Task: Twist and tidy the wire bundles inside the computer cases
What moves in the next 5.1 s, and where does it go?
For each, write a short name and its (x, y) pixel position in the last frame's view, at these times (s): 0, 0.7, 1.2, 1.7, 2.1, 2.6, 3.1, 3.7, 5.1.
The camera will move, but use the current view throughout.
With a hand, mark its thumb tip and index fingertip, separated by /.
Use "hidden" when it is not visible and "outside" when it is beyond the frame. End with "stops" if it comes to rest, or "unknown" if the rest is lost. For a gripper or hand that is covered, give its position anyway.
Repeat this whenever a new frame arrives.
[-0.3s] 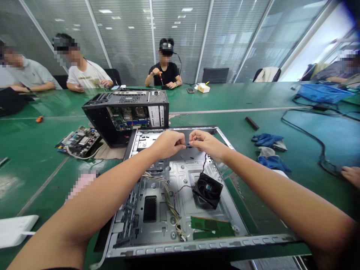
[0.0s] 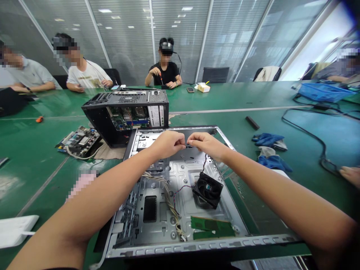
thin black fan cable: (205, 157) (204, 158) (204, 158) (204, 157) (205, 158) (204, 158) (206, 160) (208, 162) (189, 146)
right hand: (189, 142)/(189, 145) (188, 145)/(190, 147) (188, 146)/(189, 149) (189, 145)/(191, 146) (188, 148)/(191, 156) (189, 148)/(190, 155) (189, 148)/(189, 155) (189, 149)/(190, 155) (191, 146)/(192, 149)

